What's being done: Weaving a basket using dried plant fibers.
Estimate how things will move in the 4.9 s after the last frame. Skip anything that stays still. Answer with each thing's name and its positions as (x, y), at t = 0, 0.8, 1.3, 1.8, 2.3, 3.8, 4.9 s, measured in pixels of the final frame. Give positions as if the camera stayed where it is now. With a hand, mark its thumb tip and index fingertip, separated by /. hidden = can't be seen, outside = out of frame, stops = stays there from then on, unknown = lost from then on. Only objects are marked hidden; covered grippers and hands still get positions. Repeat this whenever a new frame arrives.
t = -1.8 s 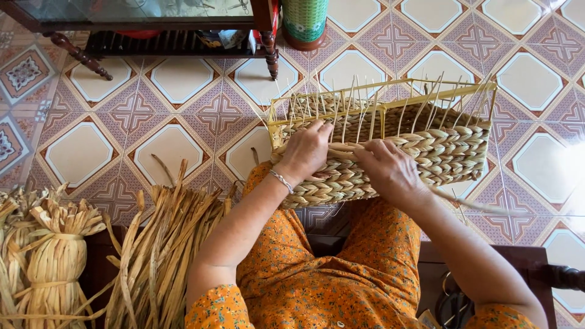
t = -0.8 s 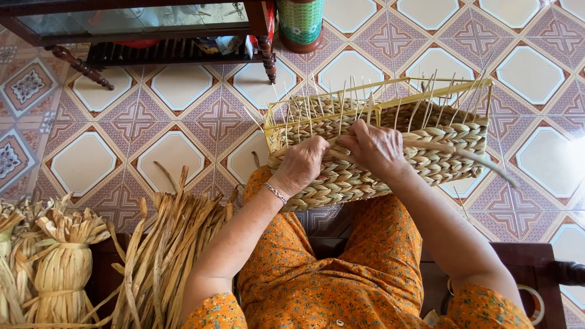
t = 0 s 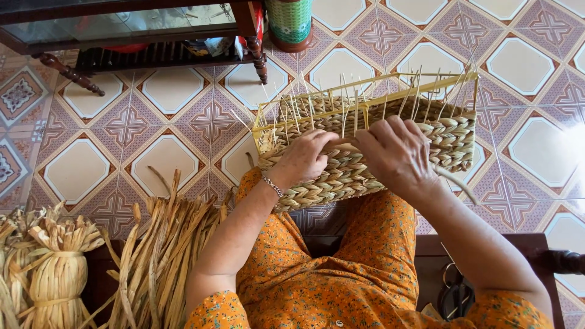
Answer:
long dried fiber strand: hidden hidden hidden hidden (173, 225) (445, 265) (426, 235)
left hand: (325, 155)/(336, 142) (326, 139)/(321, 143) (325, 131)/(326, 122) (213, 183)/(211, 179) (187, 233)/(179, 227) (321, 137)/(319, 127) (321, 132)/(316, 119)
right hand: (359, 138)/(367, 137) (346, 144)/(361, 141) (369, 146)/(375, 136) (343, 165)/(338, 137) (344, 164)/(339, 136) (491, 76)/(491, 69) (400, 154)/(404, 144)

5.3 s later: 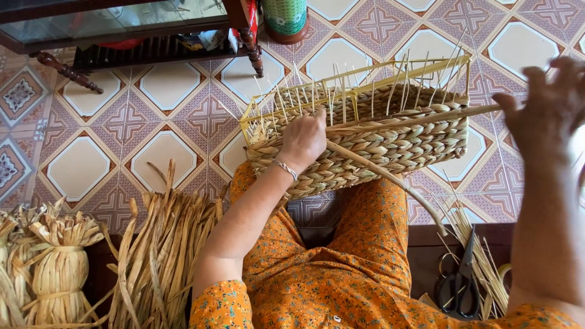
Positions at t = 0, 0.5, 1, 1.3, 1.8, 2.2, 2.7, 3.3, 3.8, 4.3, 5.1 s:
long dried fiber strand: (416, 120) (432, 140) (395, 171) (376, 168) (366, 135) (364, 135) (392, 157) (383, 162) (388, 127) (422, 131) (458, 164)
left hand: (315, 121)/(320, 113) (324, 138)/(337, 123) (341, 135)/(338, 123) (330, 133)/(327, 139) (333, 115)/(340, 96) (337, 129)/(345, 126) (354, 138)/(346, 128) (342, 123)/(339, 123) (345, 118)/(350, 112) (355, 131)/(350, 126) (341, 137)/(339, 123)
right hand: (486, 101)/(512, 89) (366, 135)/(376, 137) (362, 118)/(369, 117) (346, 131)/(364, 119) (356, 158)/(370, 140) (372, 143)/(379, 140) (370, 113)/(374, 117) (356, 129)/(375, 128) (382, 166)/(391, 153) (441, 153)/(460, 143) (353, 114)/(360, 117)

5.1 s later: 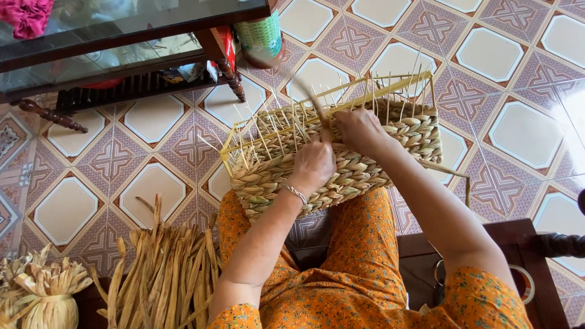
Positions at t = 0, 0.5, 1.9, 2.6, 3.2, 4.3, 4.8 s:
rectangular woven basket: (334, 146) (335, 148) (317, 154) (319, 152) stops
long dried fiber strand: (439, 168) hidden (362, 183) (362, 182) (362, 182) (355, 170) (437, 178)
left hand: (325, 151)/(322, 137) (328, 160)/(329, 149) (207, 130)/(210, 142) (211, 130)/(212, 142) (212, 130)/(213, 142) (339, 130)/(334, 133) (331, 143)/(340, 135)
right hand: (335, 127)/(342, 130) (351, 119)/(346, 116) (334, 128)/(336, 131) (336, 130)/(337, 129) (383, 135)/(373, 145) (346, 167)/(359, 151) (353, 144)/(357, 140)

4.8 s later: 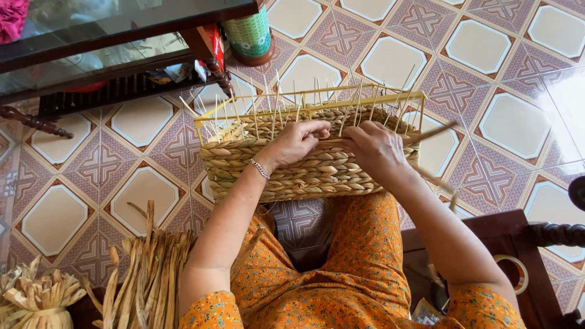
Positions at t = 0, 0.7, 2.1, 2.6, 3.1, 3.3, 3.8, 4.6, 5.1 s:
long dried fiber strand: (425, 174) (383, 189) (371, 153) (365, 129) (395, 181) (393, 185) (411, 203) (439, 194) (427, 199)
left hand: (319, 143)/(328, 134) (327, 143)/(334, 117) (330, 130)/(336, 122) (344, 150)/(335, 144) (327, 136)/(327, 142) (335, 126)/(330, 127) (340, 126)/(341, 127) (356, 147)/(351, 133) (353, 135)/(352, 120)
right hand: (341, 143)/(345, 139) (347, 130)/(348, 128) (353, 182)/(361, 181) (372, 122)/(374, 122) (347, 130)/(365, 122) (354, 139)/(365, 138) (360, 149)/(363, 143) (361, 128)/(364, 134) (361, 127)/(363, 128)

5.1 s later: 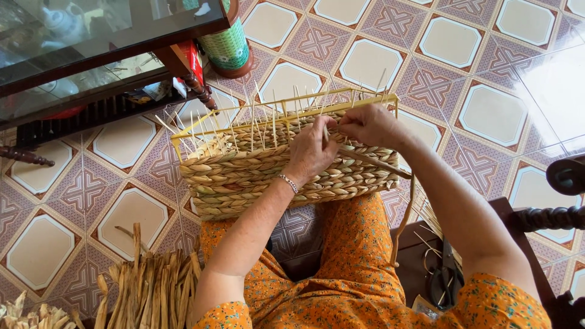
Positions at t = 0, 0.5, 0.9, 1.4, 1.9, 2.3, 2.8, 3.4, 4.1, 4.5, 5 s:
long dried fiber strand: (410, 196) (418, 165) (415, 224) (434, 226) (406, 188) (403, 193) (427, 219) (446, 167) (437, 221) (449, 232) (442, 214)
left hand: (335, 139)/(332, 125) (329, 136)/(324, 136) (331, 123)/(323, 95) (332, 144)/(342, 142) (347, 137)/(344, 128) (337, 133)/(334, 127) (343, 125)/(346, 119) (367, 150)/(352, 143) (351, 127)/(346, 123) (353, 125)/(358, 117) (378, 148)/(362, 143)
right hand: (342, 131)/(344, 132) (341, 137)/(351, 139) (353, 153)/(362, 142) (359, 127)/(372, 126) (368, 120)/(380, 135) (353, 133)/(372, 130) (371, 152)/(379, 141) (392, 117)/(394, 122) (373, 140)/(384, 136) (383, 147)/(389, 140) (384, 123)/(396, 135)

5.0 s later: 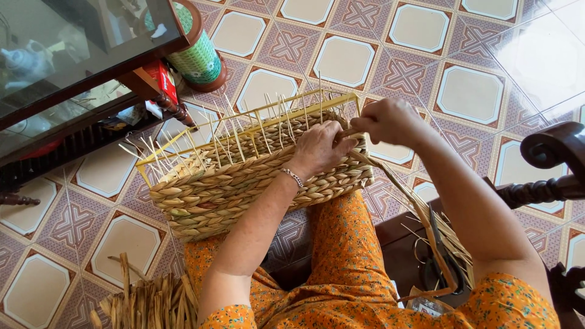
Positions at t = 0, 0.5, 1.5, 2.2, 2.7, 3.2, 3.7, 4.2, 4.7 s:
rectangular woven basket: (260, 168) (261, 166) (262, 164) (256, 163) (256, 162) (252, 170) (237, 179) stops
long dried fiber strand: (416, 206) (418, 195) (366, 165) (347, 176) (339, 174) (351, 192) (351, 192) (366, 204) (365, 203)
thin dried fiber strand: hidden hidden hidden (231, 288) (231, 288) (256, 233) (335, 163) (425, 181) (389, 181)
left hand: (353, 145)/(337, 142) (336, 134)/(347, 124) (272, 139)/(272, 134) (153, 198)/(157, 199) (169, 251)/(152, 247) (255, 244)/(255, 242) (325, 177)/(329, 173) (312, 144)/(308, 137) (307, 153)/(308, 145)
right hand: (355, 120)/(368, 130) (357, 118)/(362, 130) (356, 125)/(365, 126) (351, 120)/(362, 124) (345, 117)/(357, 121) (348, 127)/(357, 119) (342, 157)/(336, 156) (394, 80)/(387, 83) (317, 146)/(326, 144)

